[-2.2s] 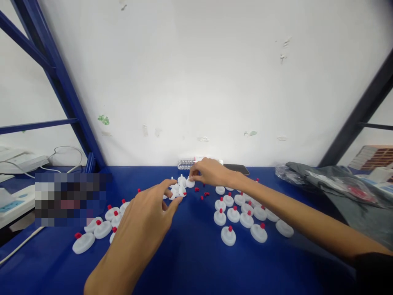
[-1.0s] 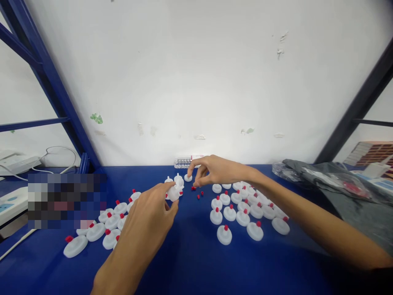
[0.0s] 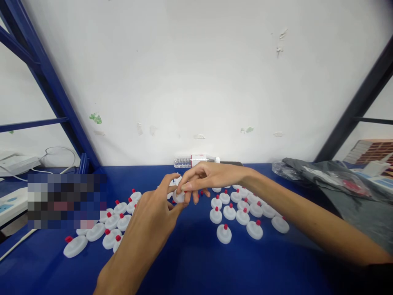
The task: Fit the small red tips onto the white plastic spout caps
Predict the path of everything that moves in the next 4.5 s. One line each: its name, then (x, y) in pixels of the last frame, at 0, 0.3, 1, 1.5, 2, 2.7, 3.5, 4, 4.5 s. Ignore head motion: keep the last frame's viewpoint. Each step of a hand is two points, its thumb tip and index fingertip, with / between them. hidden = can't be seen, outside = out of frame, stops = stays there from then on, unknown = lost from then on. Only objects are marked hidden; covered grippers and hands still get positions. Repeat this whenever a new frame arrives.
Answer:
white plastic spout cap: (179, 196) (193, 202) (208, 210) stops
white plastic spout cap: (187, 176) (187, 176) (187, 176) (187, 174) (173, 188) (174, 192) (173, 192) (173, 191) (178, 191)
small red tip: (196, 196) (200, 198) (208, 203) stops
small red tip: hidden hidden hidden (200, 183) (200, 183) (199, 179) (188, 176) (179, 174) hidden
left hand: (185, 198)/(182, 179) (181, 195)/(175, 173) (176, 188)/(170, 177) (172, 188)/(171, 179) (177, 192)/(176, 181) (176, 196)/(176, 190) (175, 197)/(174, 192) (177, 196)/(176, 191) (185, 193)/(184, 185)
right hand: (185, 189)/(180, 197) (191, 198)/(191, 206) (202, 194)/(203, 198) (186, 172)/(188, 173) (193, 175)/(191, 175) (195, 178)/(195, 177) (205, 186)/(203, 191) (183, 176)/(179, 177) (187, 187)/(176, 190)

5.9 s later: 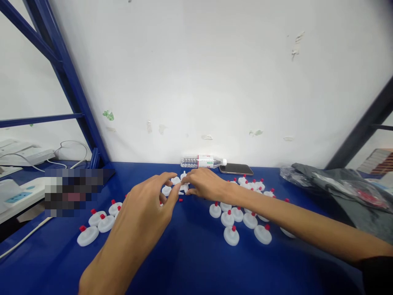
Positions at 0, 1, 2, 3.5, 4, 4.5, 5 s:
white plastic spout cap: (184, 188) (182, 196) (192, 210) (214, 184) stops
white plastic spout cap: hidden (187, 180) (187, 180) (187, 180) (185, 177) (178, 186) (175, 189)
small red tip: (206, 195) (206, 195) (199, 203) hidden hidden hidden hidden
left hand: (179, 183)/(177, 176) (188, 194)/(183, 198) (197, 213)/(192, 215) (171, 197)/(171, 184) (171, 190)/(172, 180) (186, 189)/(185, 178) (177, 194)/(180, 179)
right hand: (188, 193)/(183, 186) (207, 190)/(202, 188) (198, 210)/(202, 203) (197, 179)/(200, 176) (188, 181)/(187, 173) (189, 176)/(189, 174) (198, 186)/(198, 186)

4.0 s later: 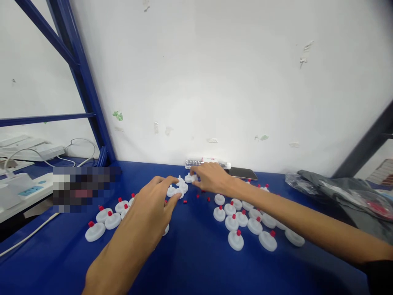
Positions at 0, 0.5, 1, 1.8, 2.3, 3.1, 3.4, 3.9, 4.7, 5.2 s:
white plastic spout cap: (190, 179) (186, 187) (181, 190) (188, 202) (195, 195) (213, 192) stops
white plastic spout cap: (189, 178) (189, 178) (189, 178) (189, 178) (189, 178) (189, 178) (189, 178) (185, 184) (182, 188) (185, 187)
small red tip: (204, 190) (204, 190) (202, 188) (195, 195) hidden hidden (214, 186) stops
small red tip: (208, 199) (208, 199) (208, 199) (208, 199) (208, 199) (208, 199) (208, 199) (208, 199) (202, 183) (197, 172)
left hand: (178, 191)/(178, 181) (194, 191)/(192, 180) (183, 195)/(187, 180) (189, 204)/(193, 201) (196, 201)/(196, 175) (183, 189)/(182, 178) (178, 186)/(177, 178) (188, 187)/(185, 179) (184, 193)/(181, 189) (189, 190)/(186, 187)
right hand: (193, 183)/(192, 175) (197, 178)/(196, 176) (202, 189)/(202, 189) (198, 195)/(195, 196) (205, 192)/(195, 195) (209, 183)/(211, 184) (190, 175)/(190, 170) (191, 178)/(189, 180) (211, 197)/(210, 201) (202, 172)/(196, 174)

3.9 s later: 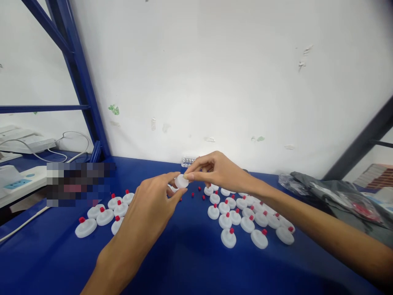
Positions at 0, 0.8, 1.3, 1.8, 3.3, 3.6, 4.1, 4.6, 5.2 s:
white plastic spout cap: (181, 181) (178, 186) (181, 185) (187, 183) (203, 201) stops
white plastic spout cap: (176, 190) (176, 190) (176, 190) (176, 190) (176, 190) (180, 188) (185, 183) (168, 181) (171, 187)
small red tip: (203, 197) (198, 181) (194, 170) (194, 175) hidden hidden hidden (204, 194) (204, 194)
left hand: (184, 185)/(182, 176) (180, 190)/(177, 187) (185, 188)/(182, 185) (192, 188)/(189, 183) (172, 178)/(170, 176) (171, 177)/(170, 177) (183, 180)/(176, 172) (174, 183)/(173, 172) (174, 188)/(177, 183)
right hand: (188, 175)/(186, 178) (207, 195)/(206, 199) (199, 170)/(192, 171) (197, 175)/(192, 176) (177, 198)/(176, 185) (183, 194)/(179, 184) (188, 188)/(178, 173) (200, 175)/(200, 177) (201, 184)/(198, 186)

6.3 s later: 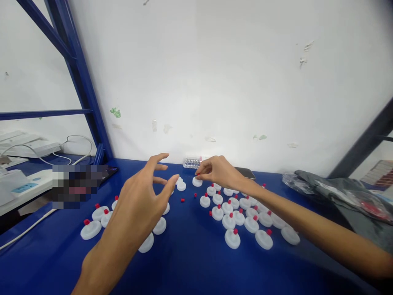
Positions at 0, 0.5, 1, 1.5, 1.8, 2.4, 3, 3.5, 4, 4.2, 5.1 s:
white plastic spout cap: (181, 186) (181, 186) (179, 183) (177, 191) (177, 191) (183, 197) (188, 192) (205, 213) stops
white plastic spout cap: (179, 180) (179, 180) (179, 180) (179, 180) (179, 180) (179, 180) (179, 180) (179, 180) (179, 180) (179, 180) (151, 176)
small red tip: (210, 213) (210, 213) (210, 213) (211, 213) (211, 213) (198, 179) (194, 183) (207, 205) stops
left hand: (178, 174)/(170, 155) (171, 174)/(168, 160) (185, 187)/(181, 175) (181, 193)/(179, 183) (181, 194)/(178, 183) (186, 201)/(184, 188) (196, 195)/(194, 187) (182, 183)/(178, 177) (175, 180)/(172, 178) (172, 183)/(169, 177) (159, 178)/(154, 167)
right hand: (197, 179)/(197, 178) (189, 180)/(190, 175) (183, 176)/(183, 179) (216, 213)/(213, 211) (219, 211)/(216, 216) (197, 185)/(195, 182) (195, 191)/(194, 185) (208, 210)/(208, 209) (180, 176)/(180, 172) (178, 177)/(178, 176) (198, 194)/(195, 197)

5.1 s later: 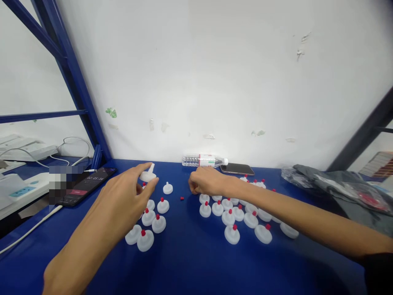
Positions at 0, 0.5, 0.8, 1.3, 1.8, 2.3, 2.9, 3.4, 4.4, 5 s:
white plastic spout cap: (148, 175) (170, 188) (175, 188) (175, 186) (194, 192) stops
white plastic spout cap: (168, 188) (168, 188) (168, 188) (168, 188) (168, 188) (168, 188) (154, 178) (155, 176) (170, 190) (174, 192)
small red tip: (193, 192) (186, 170) (182, 175) (180, 176) (195, 185) (195, 186) (194, 187) hidden hidden hidden
small red tip: (182, 198) (182, 198) (182, 198) (182, 198) (182, 198) (182, 198) (182, 198) (181, 199) (181, 190) (180, 191)
left hand: (157, 177)/(151, 166) (176, 189)/(174, 179) (182, 190)/(181, 180) (183, 188)/(183, 179) (172, 181)/(165, 165) (158, 179)/(154, 171) (160, 180)/(159, 174) (158, 181)/(156, 164) (169, 194)/(171, 181) (179, 201)/(179, 185)
right hand: (197, 192)/(194, 195) (186, 178)/(184, 173) (180, 182)/(180, 179) (182, 182)/(181, 179) (193, 188)/(194, 188) (169, 182)/(167, 179) (179, 187)/(177, 181) (188, 196)/(183, 200) (181, 191)/(180, 193) (180, 192)/(180, 189)

